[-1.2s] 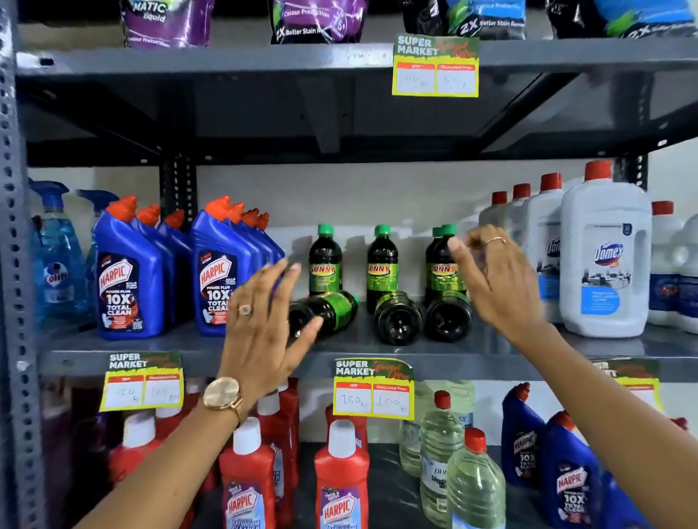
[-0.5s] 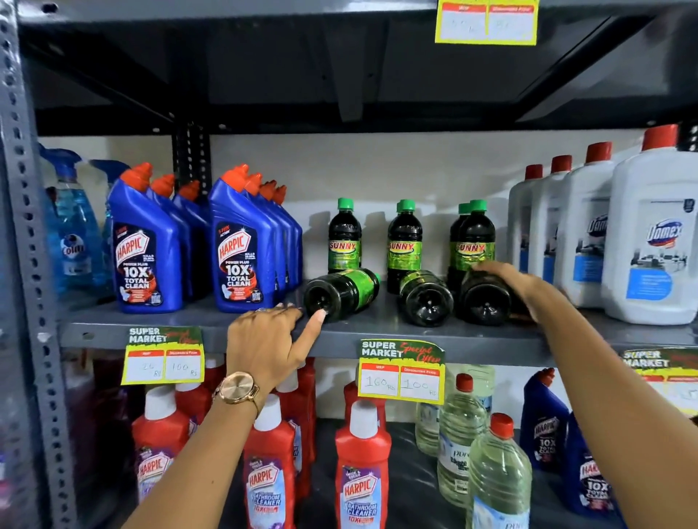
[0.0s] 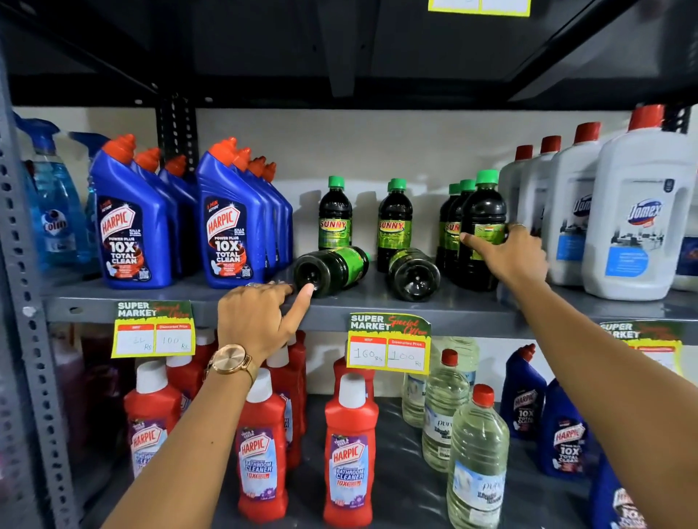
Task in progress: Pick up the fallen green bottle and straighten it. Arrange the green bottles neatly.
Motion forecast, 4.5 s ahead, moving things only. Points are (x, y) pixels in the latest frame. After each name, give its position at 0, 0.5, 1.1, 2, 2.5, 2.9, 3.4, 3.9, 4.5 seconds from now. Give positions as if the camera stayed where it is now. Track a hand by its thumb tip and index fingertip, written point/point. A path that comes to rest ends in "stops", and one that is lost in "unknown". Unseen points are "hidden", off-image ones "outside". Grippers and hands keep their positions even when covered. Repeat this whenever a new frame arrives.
dark bottle with green cap and label: (413, 274) (413, 274) (413, 274) (416, 277) (423, 232) (412, 232) (411, 232) (407, 231) (405, 230)
right hand: (463, 233)/(502, 238) (458, 256)/(475, 252) (456, 268)/(483, 256) (396, 254)/(418, 278) (399, 240)/(437, 238) (400, 245)/(419, 245) (391, 258)/(418, 249) (382, 262)/(423, 246) (387, 243)/(434, 237)

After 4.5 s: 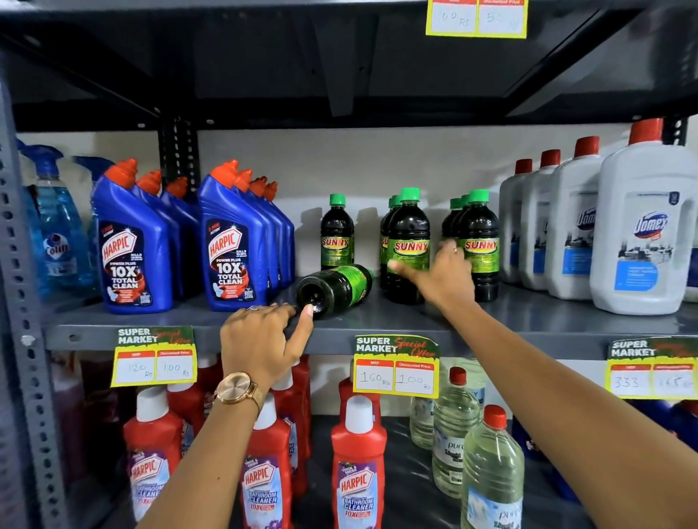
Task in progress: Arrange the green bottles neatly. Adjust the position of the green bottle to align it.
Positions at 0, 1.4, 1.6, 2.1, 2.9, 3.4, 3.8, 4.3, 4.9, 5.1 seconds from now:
dark bottle with green cap and label: (334, 289) (334, 248) stops
left hand: (307, 305)/(290, 328) (288, 318)/(286, 334) (288, 318)/(285, 335) (287, 317)/(287, 332) (291, 314)/(287, 335) (353, 294)/(320, 275) (352, 296)/(328, 277) (350, 295)/(319, 275) (350, 295)/(312, 268) (356, 302)/(306, 246)
right hand: (390, 261)/(437, 253) (317, 272)/(344, 258) (313, 271)/(347, 262) (322, 279)/(342, 270) (318, 277)/(347, 268) (380, 293)/(419, 266) (378, 291)/(413, 264) (381, 297)/(415, 264) (380, 293)/(416, 269) (417, 264)/(440, 268)

